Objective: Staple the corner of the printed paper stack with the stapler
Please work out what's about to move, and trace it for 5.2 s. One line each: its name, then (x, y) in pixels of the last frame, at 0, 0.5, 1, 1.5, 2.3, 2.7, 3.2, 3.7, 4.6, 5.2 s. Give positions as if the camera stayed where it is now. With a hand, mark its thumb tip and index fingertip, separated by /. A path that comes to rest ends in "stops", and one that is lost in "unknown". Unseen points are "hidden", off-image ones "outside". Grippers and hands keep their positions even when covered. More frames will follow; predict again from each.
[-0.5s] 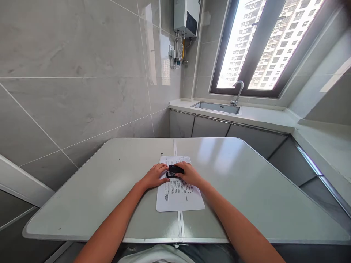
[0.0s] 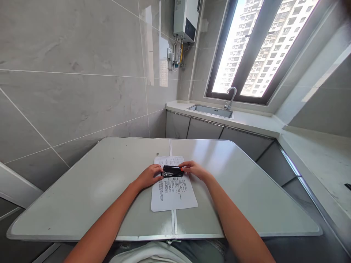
left hand: (163, 178)/(164, 174) (163, 178)/(164, 175) (163, 178)/(162, 176) (155, 163)/(162, 160) (156, 165)/(160, 162) (154, 160)/(157, 162) (163, 171)/(162, 181) (164, 170)/(164, 175) (158, 159)/(161, 156) (160, 163)/(160, 162)
right hand: (182, 170)/(178, 169) (182, 171)/(179, 168) (175, 172)/(172, 166) (172, 170)/(169, 166) (173, 169)/(165, 167) (174, 171)/(173, 164) (163, 178)/(163, 172) (173, 167)/(169, 168) (195, 162)/(190, 155) (180, 161)/(177, 159)

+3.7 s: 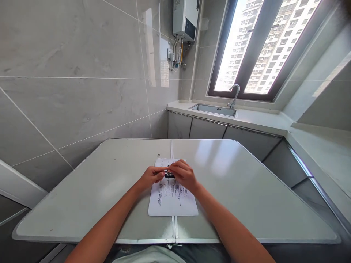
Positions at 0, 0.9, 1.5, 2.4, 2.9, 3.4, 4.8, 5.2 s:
left hand: (164, 171)/(165, 176) (159, 160)/(162, 157) (161, 164)/(161, 163) (164, 169)/(164, 166) (163, 167)/(163, 166) (164, 168)/(164, 164) (165, 172)/(169, 171) (165, 174)/(168, 174)
right hand: (174, 168)/(170, 169) (198, 162)/(193, 155) (181, 162)/(178, 160) (172, 174)/(169, 167) stops

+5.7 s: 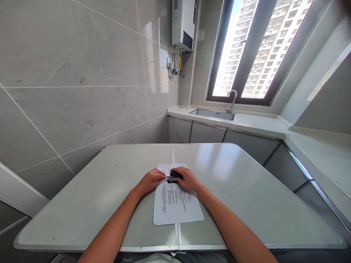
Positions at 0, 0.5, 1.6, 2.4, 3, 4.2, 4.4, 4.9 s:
black stapler with orange button: (176, 176) (174, 186) (195, 175) stops
left hand: (164, 179)/(168, 179) (167, 185)/(166, 179) (170, 187)/(171, 178) (172, 189)/(177, 182) stops
right hand: (175, 179)/(172, 172) (170, 188)/(166, 180) (191, 180)/(187, 173) (192, 174)/(189, 171) (190, 175)/(187, 172) stops

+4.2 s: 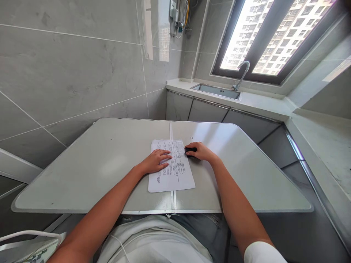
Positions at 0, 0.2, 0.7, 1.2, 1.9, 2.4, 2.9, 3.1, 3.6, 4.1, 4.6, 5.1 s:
black stapler with orange button: (192, 151) (192, 151) (192, 151) (192, 151) (192, 152) (189, 153) (198, 139) (175, 149) (185, 159) (197, 160) stops
printed paper stack: (170, 166) (170, 166) (170, 166) (170, 166) (170, 166) (170, 166) (170, 166) (170, 166) (189, 169) (199, 167) (196, 166) (196, 166)
left hand: (168, 164)/(173, 159) (168, 164)/(173, 159) (168, 164)/(172, 159) (168, 164)/(172, 159) (169, 164)/(173, 159) (168, 164)/(173, 159) (169, 162)/(172, 155) (160, 147)/(162, 146) (154, 143)/(155, 146) (152, 143)/(152, 148) (147, 140)/(142, 150) (143, 139)/(140, 148)
right hand: (187, 153)/(184, 149) (187, 153)/(184, 149) (187, 153)/(184, 149) (187, 153)/(184, 149) (187, 153)/(184, 150) (188, 155)/(186, 153) (199, 144)/(201, 145) (178, 153)/(181, 153) (189, 165)/(189, 161) (198, 156)/(199, 155) (204, 144)/(205, 149) (203, 144)/(204, 149)

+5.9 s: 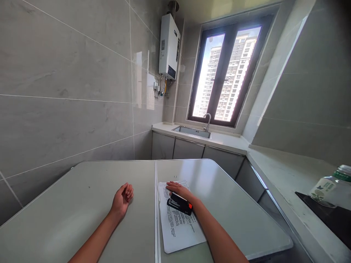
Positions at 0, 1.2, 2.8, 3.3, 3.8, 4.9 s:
black stapler with orange button: (180, 204) (134, 215) (135, 214) (135, 214) (135, 214) (147, 210)
printed paper stack: (180, 216) (133, 229) (130, 225) (130, 225) (130, 225) (146, 221)
left hand: (129, 183)/(125, 194) (127, 191)/(132, 189) (133, 193)/(138, 191) (132, 194)/(138, 192) (131, 192)/(135, 189) (138, 193)/(143, 193)
right hand: (170, 193)/(165, 189) (141, 190)/(139, 186) outside unknown

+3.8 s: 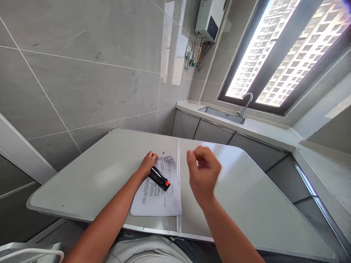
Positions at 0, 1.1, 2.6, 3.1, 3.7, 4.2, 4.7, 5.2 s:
black stapler with orange button: (159, 178) (169, 178) (184, 167) (179, 170) (179, 170) (179, 170) (175, 170) (175, 165)
printed paper stack: (159, 187) (169, 187) (177, 189) stops
left hand: (154, 161)/(158, 160) (161, 163)/(165, 164) (167, 173)/(171, 171) (171, 175)/(170, 172) (170, 175)/(168, 171) (171, 175)/(167, 172) (170, 175)/(167, 171) (162, 156)/(167, 159)
right hand: (183, 162)/(179, 158) (186, 171)/(183, 170) (186, 170)/(185, 163) (182, 169)/(181, 164) (192, 165)/(195, 174) (186, 163)/(188, 169) (176, 173)/(176, 170) (180, 168)/(172, 165)

